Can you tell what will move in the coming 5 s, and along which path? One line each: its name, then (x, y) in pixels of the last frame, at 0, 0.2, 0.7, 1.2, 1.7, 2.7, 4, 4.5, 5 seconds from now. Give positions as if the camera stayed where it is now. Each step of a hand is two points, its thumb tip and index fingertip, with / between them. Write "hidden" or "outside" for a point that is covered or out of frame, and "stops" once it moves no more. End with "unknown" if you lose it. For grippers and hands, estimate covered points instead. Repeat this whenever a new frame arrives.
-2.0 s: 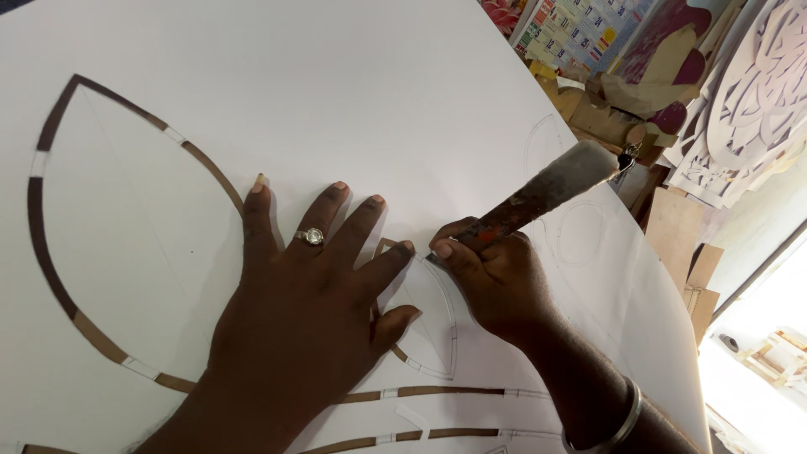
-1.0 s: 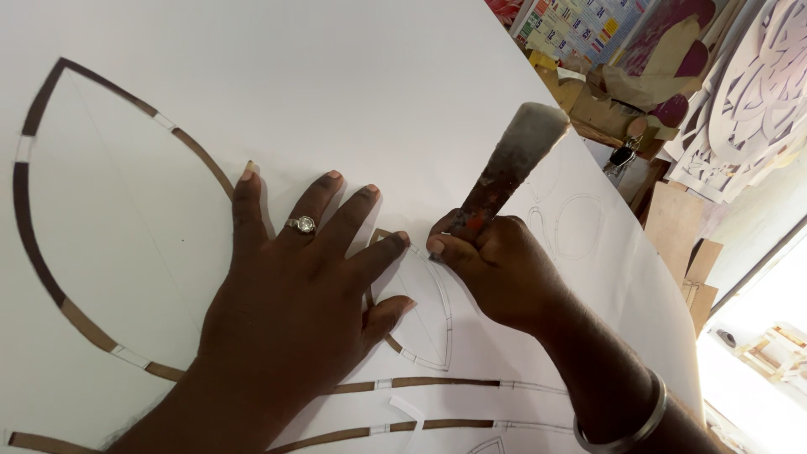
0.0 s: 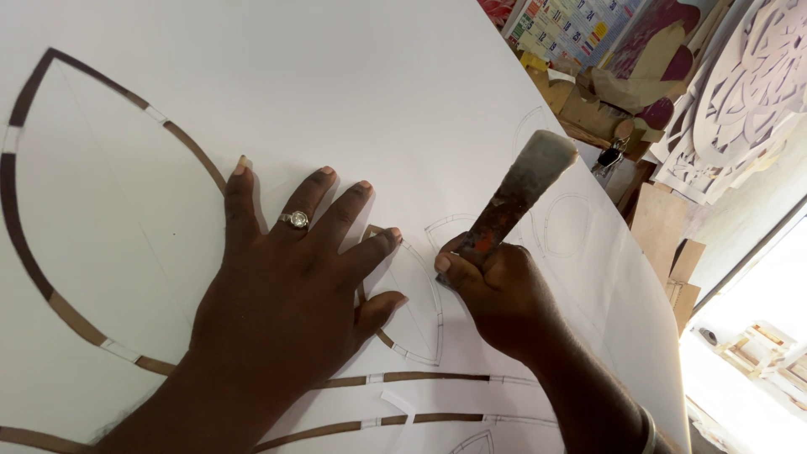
flat metal cutting knife: (509, 204) (514, 211) (522, 230) (535, 246) (556, 263) (543, 269) (502, 245) (497, 248) (496, 266)
left hand: (395, 297)/(383, 232) (395, 296)/(381, 230) (394, 293)/(380, 227) (395, 288)/(382, 223) (396, 283)/(392, 214) (365, 256)/(381, 240) (366, 317)/(368, 250) stops
right hand: (442, 257)/(445, 277) (446, 262)/(453, 288) (452, 274)/(450, 292) (461, 282)/(456, 292) (471, 268)/(461, 274) (453, 246)/(441, 249) (420, 255)/(412, 283) (408, 261)/(406, 286) (403, 278)/(405, 296)

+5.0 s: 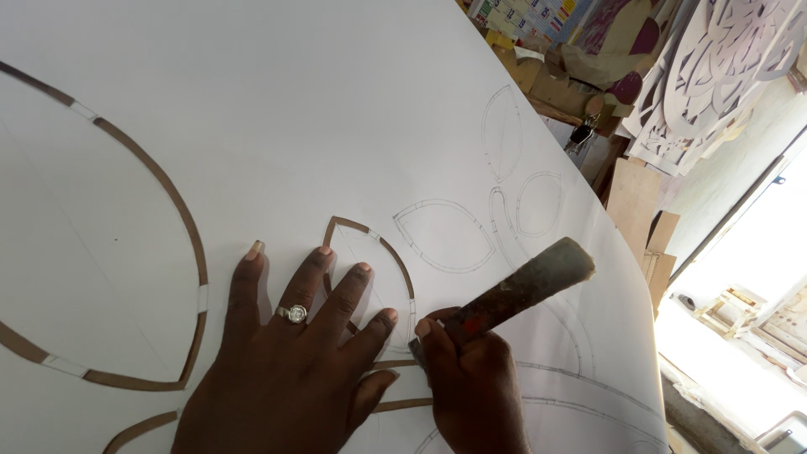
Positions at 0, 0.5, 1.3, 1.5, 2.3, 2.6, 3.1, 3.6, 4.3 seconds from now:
flat metal cutting knife: (509, 296) (530, 309) (511, 264) (510, 275) (511, 300) (513, 326) (544, 419) (481, 364) (419, 267)
left hand: (388, 379)/(383, 307) (391, 381)/(382, 313) (392, 373)/(384, 308) (392, 372)/(385, 306) (391, 376)/(380, 307) (387, 363)/(375, 291) (383, 365)/(384, 297) (325, 317)/(319, 239) (344, 365)/(343, 306)
right hand: (419, 318)/(421, 329) (439, 316)/(435, 323) (430, 290)/(429, 306) (430, 301)/(427, 319) (423, 324)/(425, 336) (430, 342)/(424, 347) (458, 376)/(460, 360) (399, 360)/(396, 339) (364, 342)/(378, 343)

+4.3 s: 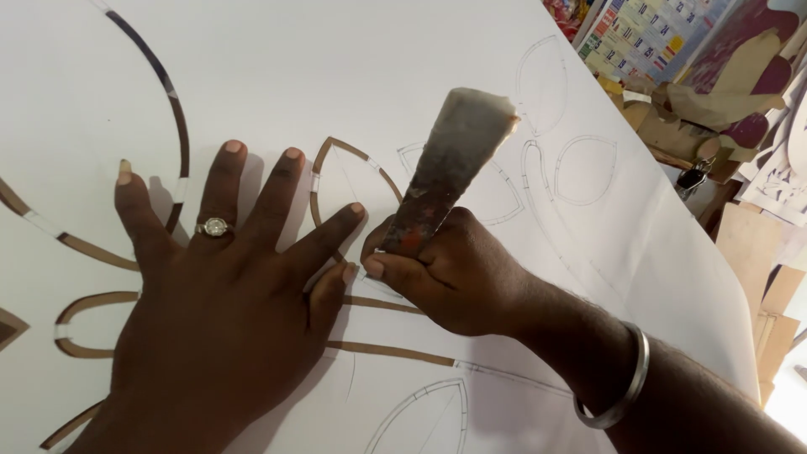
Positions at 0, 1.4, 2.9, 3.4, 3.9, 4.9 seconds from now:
flat metal cutting knife: (438, 183) (395, 203) (410, 164) (379, 187) (403, 209) (506, 225)
right hand: (373, 262)/(391, 277) (384, 277)/(420, 287) (359, 258)/(398, 279) (368, 269)/(405, 292) (395, 283)/(428, 291) (418, 244)/(413, 278)

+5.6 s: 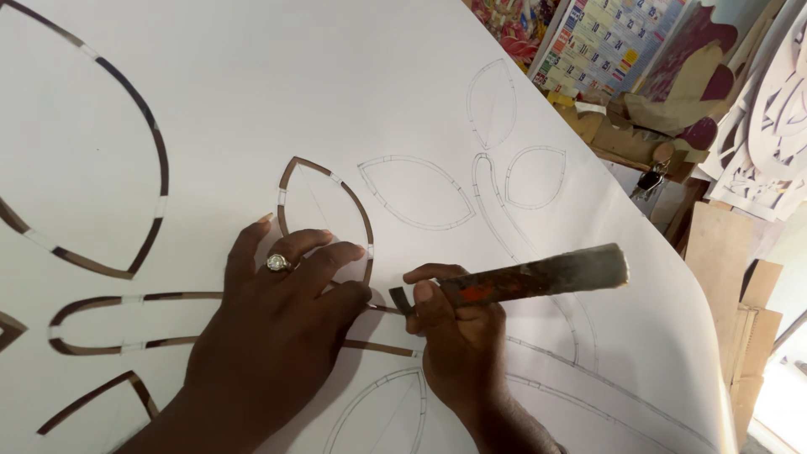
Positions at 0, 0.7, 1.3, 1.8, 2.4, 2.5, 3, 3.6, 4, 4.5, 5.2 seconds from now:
flat metal cutting knife: (514, 282) (552, 288) (640, 423) outside outside outside (666, 385) (592, 403) (588, 394) (582, 382) (573, 391)
large white paper sheet with leaf stencil: (308, 174) (308, 174) (308, 174) (337, 190) (352, 210) (351, 214) (369, 239) (376, 234) stops
left hand: (360, 310)/(356, 293) (379, 388)/(373, 334) (382, 372)/(366, 298) (396, 374)/(373, 290) (408, 397)/(389, 305) (415, 409)/(395, 319) outside/(396, 373) outside/(422, 368) outside/(424, 368) stops
right hand: (421, 284)/(406, 286) (476, 275)/(453, 276) (550, 390)/(536, 384) outside/(524, 447) (562, 427)/(567, 415) (574, 415)/(573, 396) (589, 371)/(576, 353) (504, 372)/(496, 378) (502, 363)/(495, 372) (497, 363)/(486, 376) (484, 380)/(478, 392)

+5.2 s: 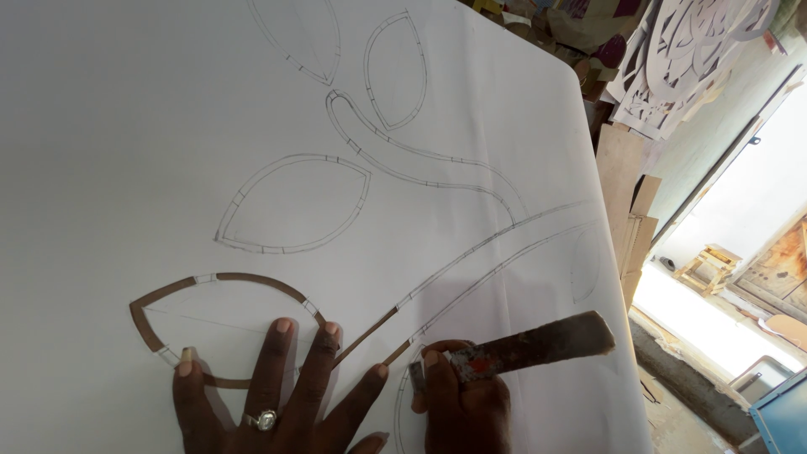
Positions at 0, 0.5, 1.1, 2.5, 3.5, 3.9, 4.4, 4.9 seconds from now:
flat metal cutting knife: (520, 351) (511, 357) (529, 358) (534, 361) (443, 310) (448, 311) (468, 322) (471, 308)
left hand: (377, 448)/(372, 366) (377, 446)/(373, 365) (376, 446)/(375, 364) (349, 436)/(346, 350) (337, 407)/(320, 325) (335, 407)/(316, 322) (333, 406)/(313, 321) (333, 402)/(312, 316)
right hand: (432, 348)/(427, 357) (422, 359)/(421, 365) (449, 336)/(443, 343) (443, 351)/(443, 358) (375, 355)/(377, 356) (378, 363)/(378, 362) (394, 365)/(393, 361) (382, 344)/(377, 338)

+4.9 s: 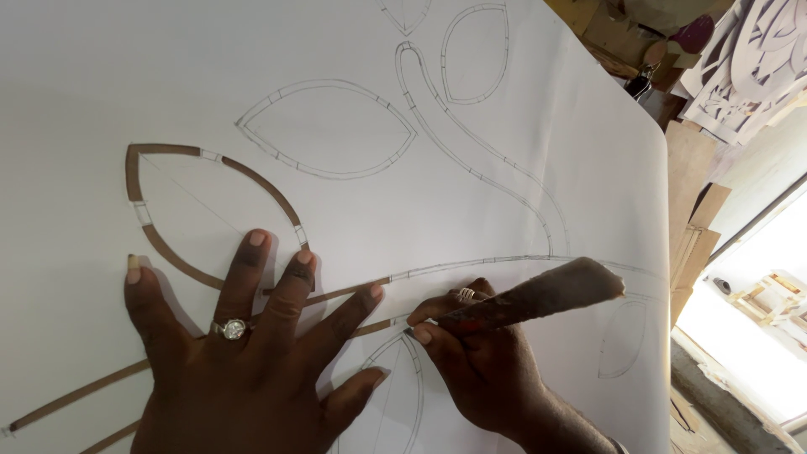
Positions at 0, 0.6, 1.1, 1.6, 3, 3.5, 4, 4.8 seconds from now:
flat metal cutting knife: (517, 304) (516, 301) (490, 286) (495, 294) (439, 255) (372, 302) (451, 219) (445, 220)
left hand: (375, 378)/(363, 288) (377, 378)/(365, 292) (377, 380)/(364, 293) (375, 380)/(358, 292) (344, 314)/(345, 226) (339, 308)/(342, 229) (338, 286)/(344, 222) (346, 287)/(349, 220)
right hand: (421, 329)/(415, 323) (420, 328)/(417, 327) (416, 333)/(418, 338) (426, 344)/(427, 351) (383, 327)/(382, 311) (387, 337)/(395, 314) (364, 281)/(365, 294) (374, 282)/(379, 292)

